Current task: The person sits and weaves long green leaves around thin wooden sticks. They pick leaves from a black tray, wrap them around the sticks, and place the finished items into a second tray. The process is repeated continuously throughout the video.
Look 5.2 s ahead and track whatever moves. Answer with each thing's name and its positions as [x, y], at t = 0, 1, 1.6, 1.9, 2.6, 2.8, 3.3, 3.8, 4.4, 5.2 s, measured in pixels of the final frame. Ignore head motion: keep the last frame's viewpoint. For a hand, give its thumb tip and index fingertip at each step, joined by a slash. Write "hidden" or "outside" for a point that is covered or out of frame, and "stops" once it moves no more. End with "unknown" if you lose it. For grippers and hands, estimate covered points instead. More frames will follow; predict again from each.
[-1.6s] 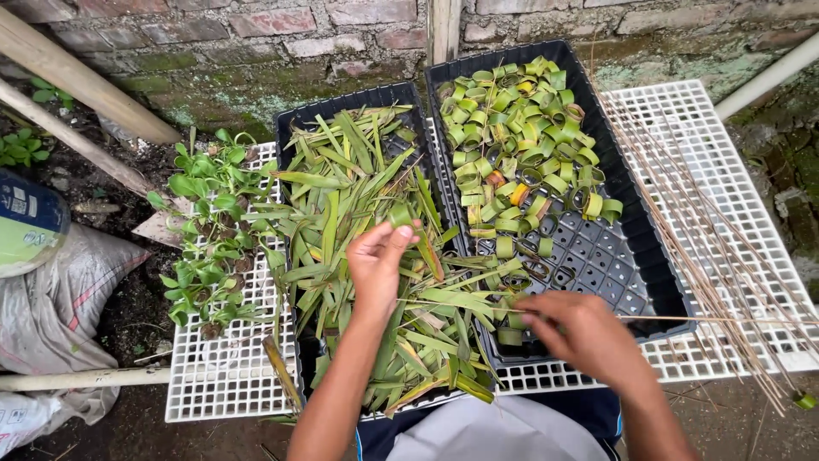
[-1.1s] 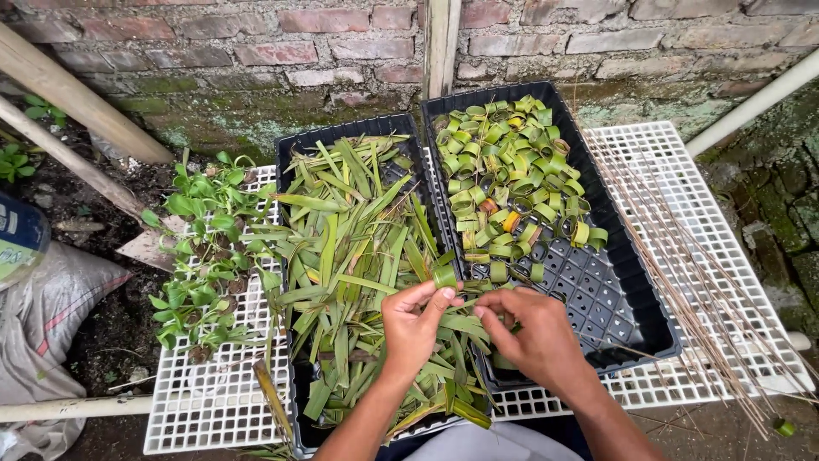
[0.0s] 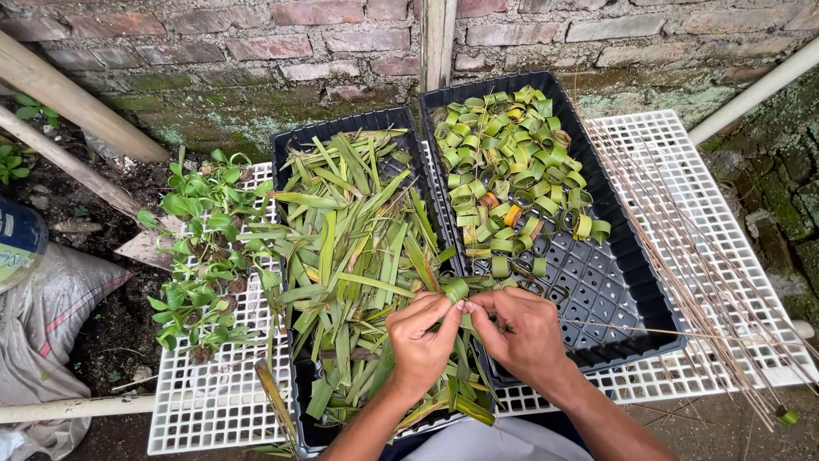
rolled green leaf ring: [456, 289] [461, 281] [463, 296] [463, 304] [467, 293] [464, 290] [458, 287] [524, 302] [561, 271] [551, 277]
thin wooden stick: [601, 325] [610, 304] [614, 287] [611, 288] [610, 291] [608, 294] [621, 343] [675, 360] [700, 330] [686, 334]
left hand: [460, 304]/[465, 296] [463, 300]/[463, 287] [457, 309]/[464, 309] [464, 318]/[467, 318] [468, 309]/[476, 299] [466, 304]/[467, 306] [461, 302]/[465, 291] [522, 314]/[515, 312] [558, 285]/[562, 284] [546, 286]/[555, 285]
right hand: [469, 307]/[470, 306] [478, 293]/[478, 288] [482, 299]/[477, 307] [480, 306]/[476, 314] [482, 299]/[476, 304] [477, 301]/[472, 303] [503, 317]/[497, 310] [571, 332]/[573, 329] [624, 305]/[624, 311] [604, 306]/[596, 299]

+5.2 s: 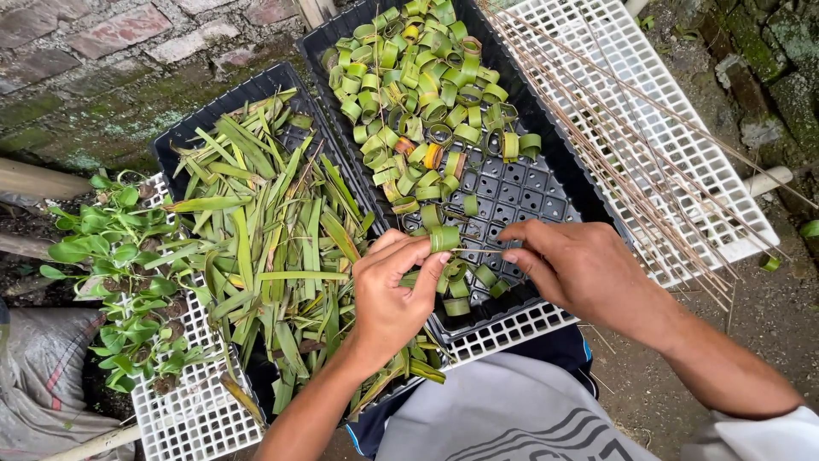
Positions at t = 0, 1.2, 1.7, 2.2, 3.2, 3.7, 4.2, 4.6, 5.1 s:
rolled green leaf ring: [444, 239] [465, 291] [459, 289] hidden hidden hidden hidden hidden hidden
thin wooden stick: [601, 262] [615, 367] [608, 338] [616, 352] [698, 335] [740, 316] [690, 260] [648, 213] [573, 191]
black tray of leaf rings: [458, 143] [458, 143] [458, 143] [458, 143] [458, 143] [458, 143] [458, 143] [458, 143] [471, 182]
left hand: [441, 250]/[449, 248] [479, 298]/[482, 290] [467, 307]/[461, 297] [464, 322]/[466, 318] [401, 204]/[396, 226] [590, 115]/[571, 161] [634, 326]/[594, 309] [520, 318]/[534, 293] [480, 349]/[477, 321]
right hand: [513, 251]/[505, 244] [483, 303]/[479, 307] [483, 302]/[476, 287] [479, 327]/[473, 325] [609, 281]/[612, 258] [684, 274]/[688, 261] outside [662, 231]/[655, 201] [576, 214]/[587, 192]

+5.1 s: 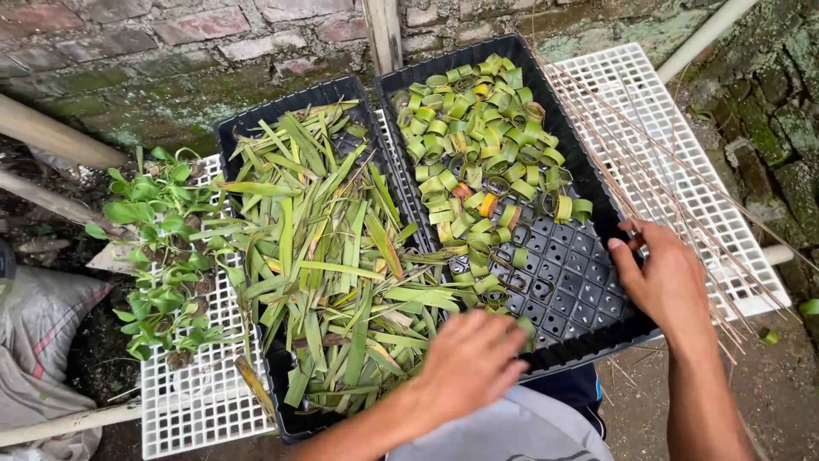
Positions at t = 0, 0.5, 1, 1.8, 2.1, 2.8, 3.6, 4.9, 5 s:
thin wooden stick: [621, 220] [617, 227] [643, 261] [617, 200] [543, 210] [515, 177] stops
black tray of leaf strips: [330, 250] [334, 253] [354, 250] [339, 254] stops
black tray of leaf rings: [514, 205] [516, 212] [533, 218] [516, 212] stops
long green leaf strip: hidden hidden hidden hidden hidden hidden hidden [329, 359] [309, 375]
left hand: [517, 355]/[515, 330] [288, 329]/[245, 302] [272, 323]/[254, 283] [275, 326]/[229, 298] [272, 344]/[224, 318] [317, 348]/[300, 327] [320, 292]/[311, 276] [327, 345]/[332, 343] [300, 361]/[303, 360]
right hand: [617, 244]/[627, 227] [617, 251]/[624, 226] [629, 280]/[640, 251] [616, 227]/[614, 195] [520, 167]/[518, 129] [394, 255]/[391, 235] [428, 368]/[411, 330] [456, 301]/[452, 274] [438, 294]/[440, 247]

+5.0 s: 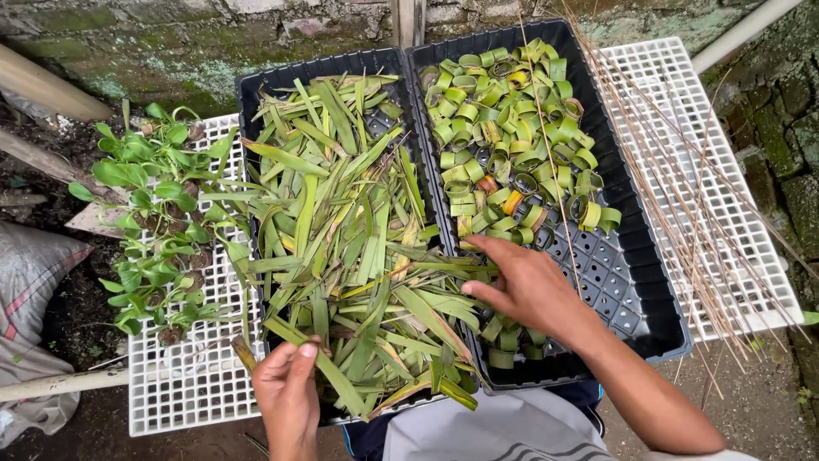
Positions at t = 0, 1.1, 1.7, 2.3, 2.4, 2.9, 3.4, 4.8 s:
long green leaf strip: [320, 362] [306, 370] [339, 310] [307, 315] [307, 316] [333, 301] hidden hidden
pale green leaf strip: hidden hidden [412, 237] [385, 205] stops
short green leaf strip: hidden hidden hidden hidden hidden [408, 242] [398, 283] hidden
left hand: [311, 348]/[313, 346] [301, 361]/[307, 355] [331, 301]/[322, 286] [303, 313]/[282, 296] [304, 313]/[284, 293] [335, 310]/[319, 292] [396, 309]/[393, 294] [336, 318]/[326, 297]
right hand: [463, 288]/[466, 237] [414, 312]/[421, 300] [423, 252]/[422, 242] [417, 341]/[413, 324] [407, 332]/[408, 306] [404, 282]/[412, 243] [401, 335]/[396, 266] [459, 269]/[462, 264]

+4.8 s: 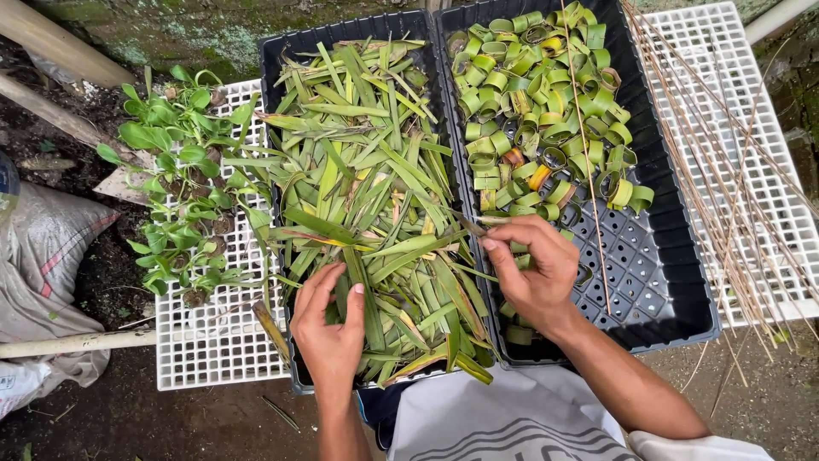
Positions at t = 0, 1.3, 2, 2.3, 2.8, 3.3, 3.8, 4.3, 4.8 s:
left hand: [354, 287]/[345, 267] [422, 358]/[412, 293] [369, 327]/[387, 275] [378, 313]/[385, 267] [381, 334]/[409, 283] [353, 308]/[394, 269] [354, 307]/[391, 268] [374, 301]/[389, 267] [382, 280]/[380, 276]
right hand: [481, 243]/[484, 238] [437, 308]/[413, 270] [437, 295]/[405, 283] [447, 261]/[410, 257] [438, 337]/[430, 331] [414, 327]/[414, 313] [417, 336]/[425, 326] [427, 326]/[431, 330] [412, 282]/[408, 284]

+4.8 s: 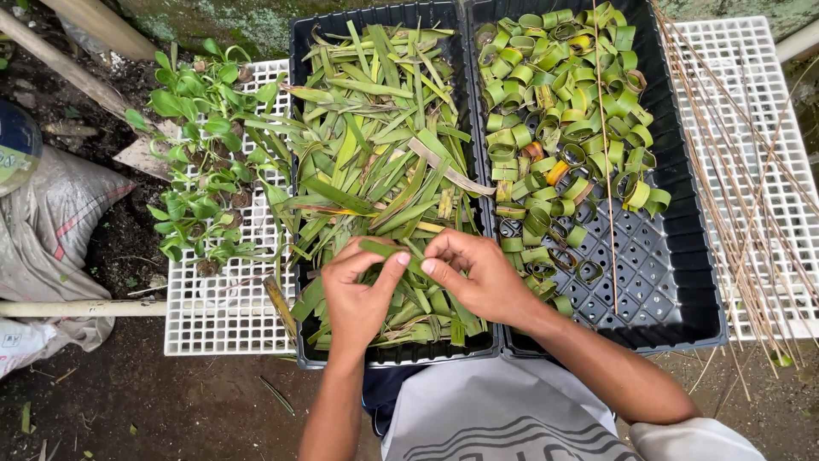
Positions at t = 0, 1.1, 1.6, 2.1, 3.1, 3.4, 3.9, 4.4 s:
flexible green leaf strip: [399, 255] [457, 266] [463, 278] [460, 270] [461, 272] [461, 272] [456, 274] [452, 276]
left hand: [403, 254]/[401, 250] [447, 257]/[467, 247] [450, 266]/[474, 263] [445, 276]/[446, 257] [461, 289]/[460, 280] [462, 288]/[460, 279] stops
right hand: [430, 260]/[426, 262] [459, 282]/[475, 238] [478, 291]/[483, 241] [472, 289]/[486, 257] [471, 291]/[485, 270] [471, 287]/[490, 267] [473, 288]/[496, 272] [613, 242]/[625, 234]

